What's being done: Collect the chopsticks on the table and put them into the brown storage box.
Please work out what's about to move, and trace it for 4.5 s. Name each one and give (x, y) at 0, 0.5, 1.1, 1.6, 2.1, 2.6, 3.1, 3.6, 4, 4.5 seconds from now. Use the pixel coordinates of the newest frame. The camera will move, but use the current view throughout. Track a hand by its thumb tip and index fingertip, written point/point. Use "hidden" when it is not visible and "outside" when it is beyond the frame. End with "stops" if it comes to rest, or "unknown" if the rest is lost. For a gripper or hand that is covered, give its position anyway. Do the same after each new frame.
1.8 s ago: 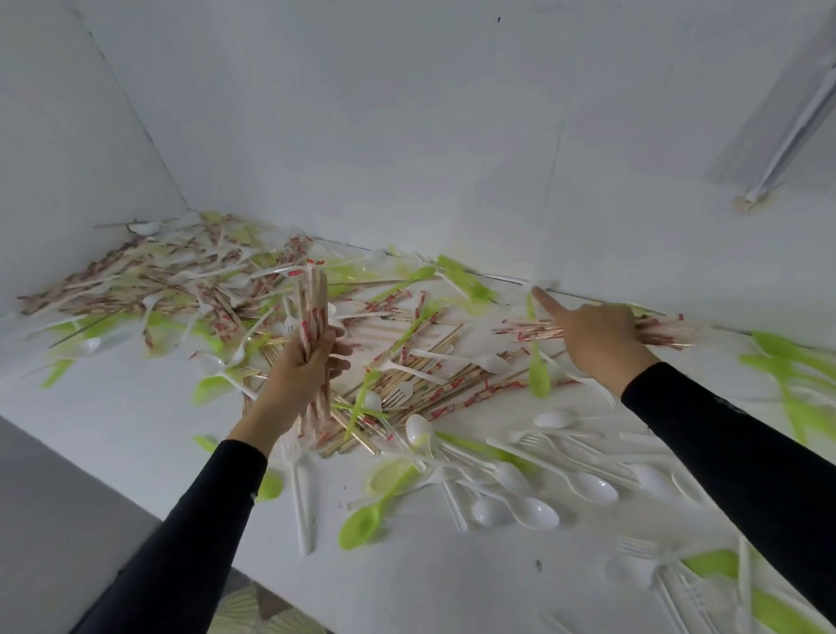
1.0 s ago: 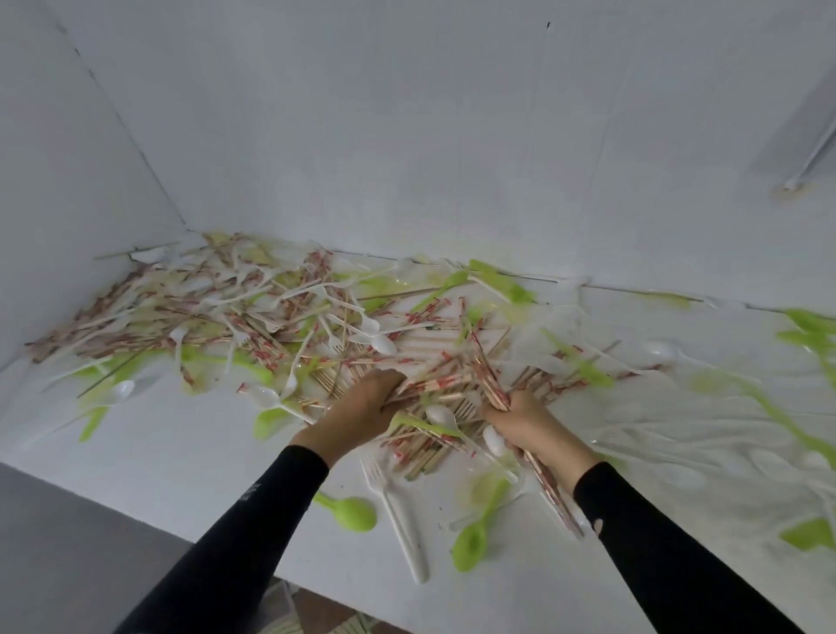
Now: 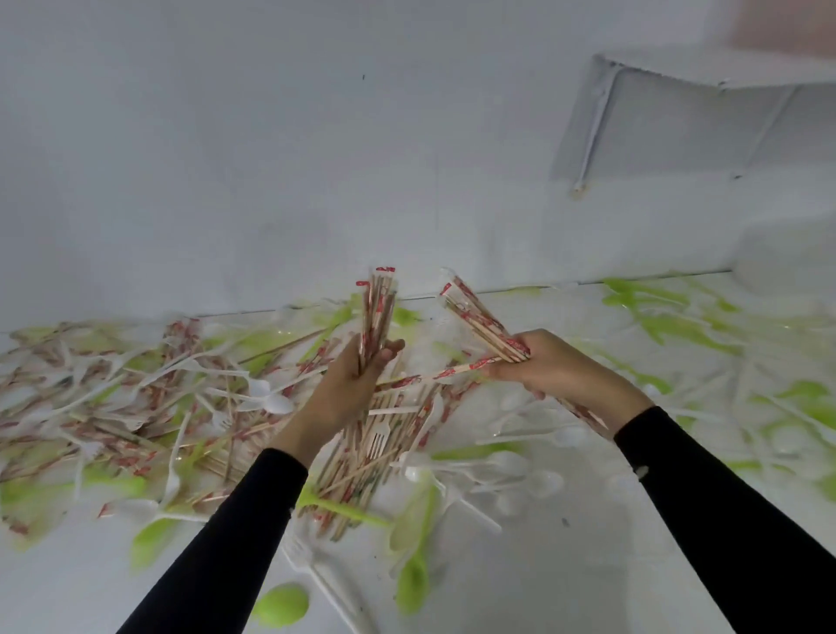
bundle of wrapped chopsticks: (372, 340) (663, 339) outside outside outside hidden hidden hidden hidden hidden
bundle of wrapped chopsticks: (512, 350) outside outside outside outside hidden hidden hidden hidden hidden
left hand: (389, 349)/(392, 340) (699, 341)/(699, 326) outside outside outside (507, 434)/(528, 418) (294, 566)/(321, 544) (348, 482)/(358, 468) (377, 439)/(374, 438) (319, 435)/(321, 426)
right hand: (480, 369)/(483, 367) (806, 292)/(765, 293) outside outside outside (614, 424)/(592, 421) (394, 509)/(372, 500) (442, 453)/(426, 449) (505, 453)/(486, 444) (500, 403)/(478, 386)

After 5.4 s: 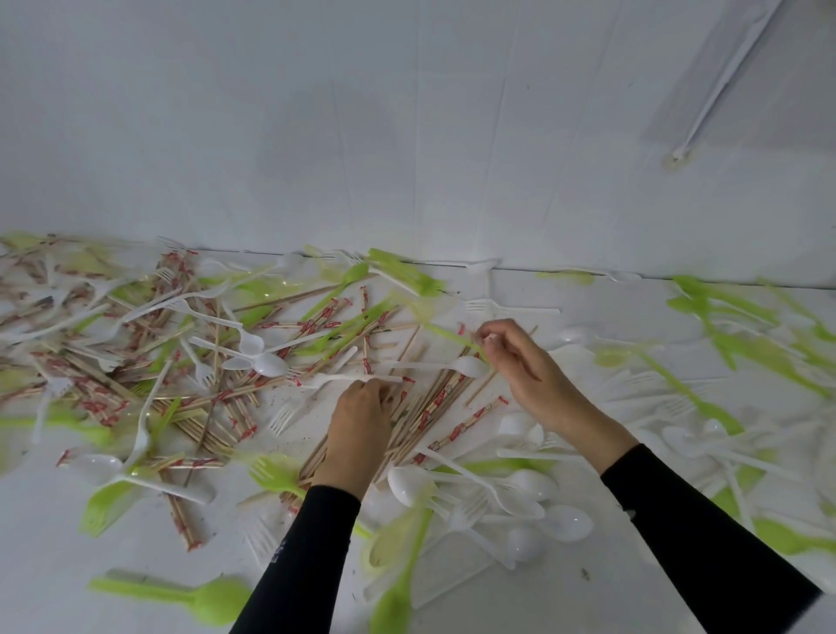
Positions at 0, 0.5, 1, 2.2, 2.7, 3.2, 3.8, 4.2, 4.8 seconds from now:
bundle of wrapped chopsticks: hidden hidden (447, 372) (434, 318) (292, 304) (270, 346) (337, 364) (258, 360) (326, 374)
bundle of wrapped chopsticks: hidden (474, 420) (490, 388) (535, 312) (443, 404) (463, 342) (444, 402) (419, 328) (381, 386)
green plastic spoon: (460, 340) (503, 375) stops
left hand: (382, 399)/(384, 387) (367, 404)/(375, 398) (448, 393)/(433, 393) (421, 339)/(427, 339) (320, 300)/(330, 308) (298, 346)/(307, 350) (338, 391)/(331, 402) (296, 350)/(294, 374) (345, 398)/(324, 407)
right hand: (483, 347)/(473, 349) (487, 419)/(484, 417) (502, 384)/(500, 388) (501, 292)/(515, 334) (443, 400)/(434, 396) (460, 352)/(462, 348) (428, 420)/(422, 409) (411, 349)/(412, 333) (355, 395)/(360, 396)

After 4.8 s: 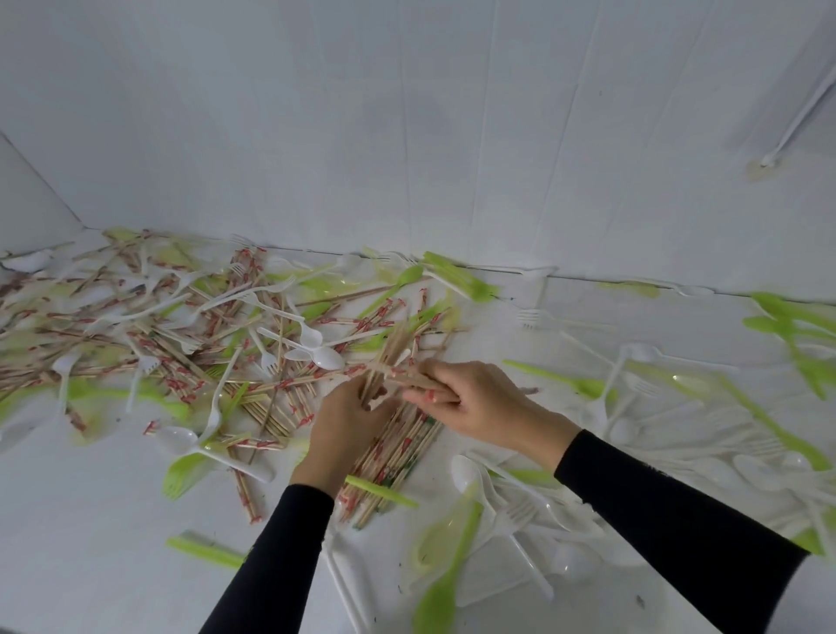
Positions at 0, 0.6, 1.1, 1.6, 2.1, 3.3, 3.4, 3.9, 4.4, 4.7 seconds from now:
bundle of wrapped chopsticks: (381, 370) (407, 391) (430, 399) (378, 325) (449, 350) (350, 295) (360, 298) (365, 292) (347, 252) (413, 287)
bundle of wrapped chopsticks: (438, 386) (468, 429) (502, 403) (553, 299) (492, 357) (432, 348) (438, 341) (450, 349) (480, 295) (514, 340)
left hand: (397, 395)/(377, 402) (403, 416)/(386, 417) (418, 422)/(404, 412) (389, 333)/(391, 334) (454, 370)/(447, 355) (356, 308)/(356, 309) (368, 320)/(360, 317) (378, 293)/(371, 295) (361, 246)/(363, 249) (434, 282)/(433, 278)
right hand: (412, 392)/(416, 393) (439, 445)/(432, 424) (495, 407)/(484, 402) (540, 300)/(537, 276) (460, 355)/(469, 374) (422, 348)/(403, 341) (430, 351)/(419, 344) (442, 350)/(415, 352) (456, 282)/(451, 282) (506, 300)/(490, 292)

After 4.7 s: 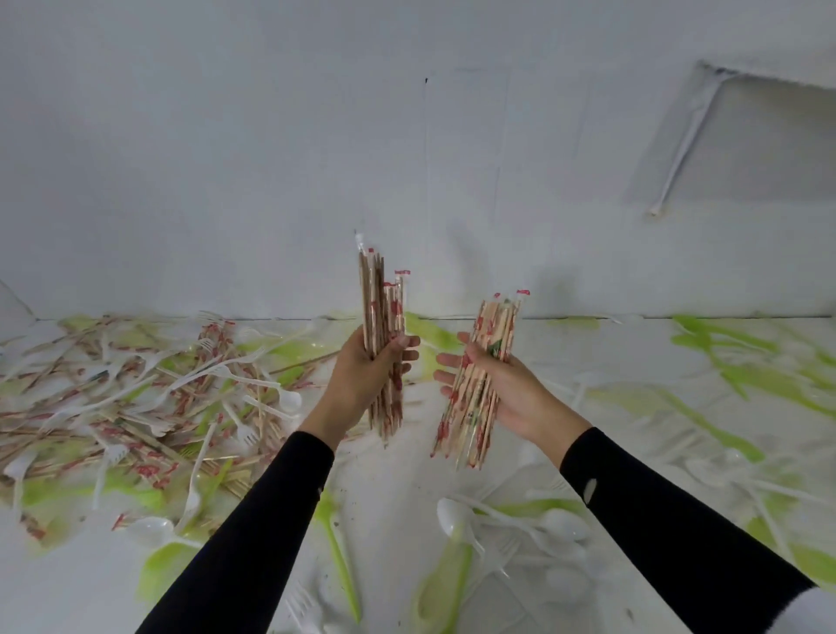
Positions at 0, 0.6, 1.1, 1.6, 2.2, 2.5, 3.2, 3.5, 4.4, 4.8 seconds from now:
bundle of wrapped chopsticks: (384, 342) (564, 397) outside outside outside outside hidden hidden hidden hidden
bundle of wrapped chopsticks: (479, 379) (687, 453) outside outside outside outside hidden hidden hidden hidden
small bundle of wrapped chopsticks: hidden hidden hidden hidden hidden hidden hidden hidden (184, 502) (134, 448)
left hand: (402, 335)/(401, 332) (585, 375)/(584, 376) outside outside outside outside (490, 575)/(513, 568) outside (217, 481)/(227, 475) (152, 403)/(168, 400)
right hand: (468, 345)/(453, 339) (643, 414)/(617, 415) outside outside outside outside (591, 549)/(585, 557) (372, 602)/(353, 615) (292, 463)/(260, 461) (294, 439)/(295, 436)

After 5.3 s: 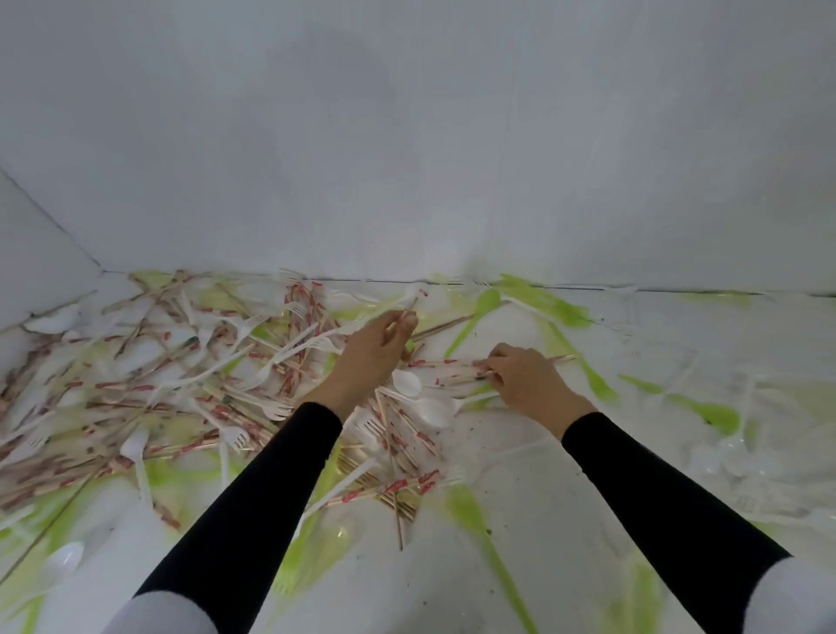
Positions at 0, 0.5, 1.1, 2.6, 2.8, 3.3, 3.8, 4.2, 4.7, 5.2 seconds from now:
small bundle of wrapped chopsticks: (396, 327) (447, 324) (428, 320) (422, 320) (335, 293) (176, 377) (220, 397) (318, 391) (385, 354) (364, 358)
small bundle of wrapped chopsticks: (503, 365) (514, 396) (535, 331) (512, 374) (479, 382) (432, 392) (426, 322) (385, 419) (430, 405) (450, 345)
left hand: (414, 316)/(417, 317) (432, 327)/(435, 323) (417, 323)/(422, 324) (415, 329)/(427, 326) (345, 294)/(360, 288) (201, 383)/(223, 379) (231, 409)/(250, 401) (324, 409)/(323, 428) (399, 369)/(371, 401) (375, 383)/(346, 401)
right hand: (491, 368)/(482, 363) (499, 426)/(493, 415) (532, 316)/(521, 314) (522, 399)/(504, 396) (477, 399)/(464, 386) (428, 393)/(424, 377) (430, 340)/(431, 344) (384, 431)/(403, 435) (412, 417)/(420, 434) (435, 358)/(440, 358)

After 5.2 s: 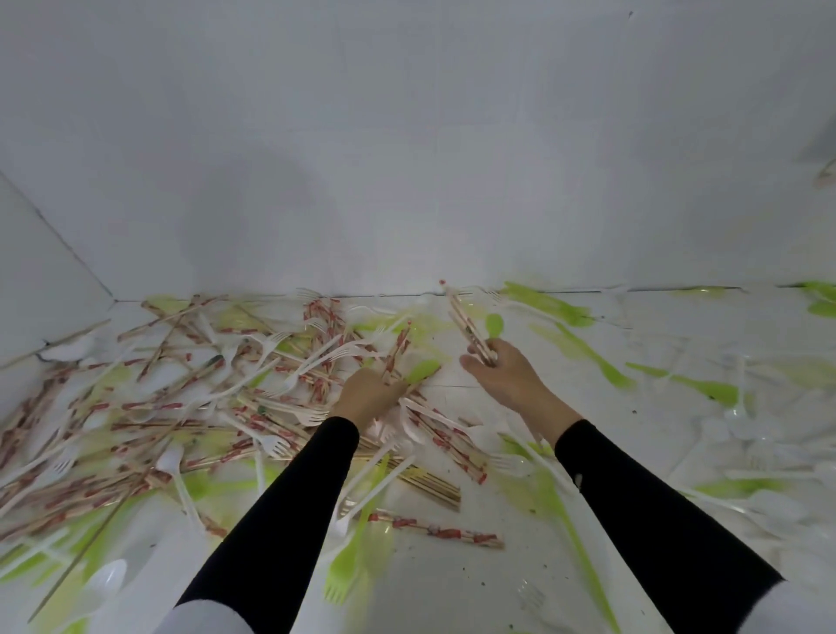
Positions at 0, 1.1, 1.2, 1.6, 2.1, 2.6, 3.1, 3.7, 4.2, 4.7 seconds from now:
small bundle of wrapped chopsticks: (395, 359) (401, 333) (391, 316) (417, 342) (453, 424) (450, 436) (380, 314) (289, 407) (245, 373) (313, 388)
small bundle of wrapped chopsticks: (477, 340) (521, 374) (535, 368) (526, 344) (491, 406) (519, 379) (559, 322) (429, 407) (408, 361) (434, 328)
left hand: (405, 384)/(381, 401) (398, 351)/(389, 366) (394, 336)/(392, 346) (424, 350)/(431, 362) (451, 436)/(456, 413) (443, 438)/(446, 431) (400, 314)/(413, 313) (321, 403)/(324, 398) (276, 386)/(264, 412) (287, 408)/(299, 395)
right hand: (465, 352)/(468, 353) (523, 381)/(527, 363) (541, 372)/(546, 359) (528, 360)/(534, 354) (481, 415)/(507, 435) (516, 389)/(525, 393) (546, 304)/(542, 309) (412, 416)/(439, 440) (402, 365)/(415, 367) (441, 350)/(437, 359)

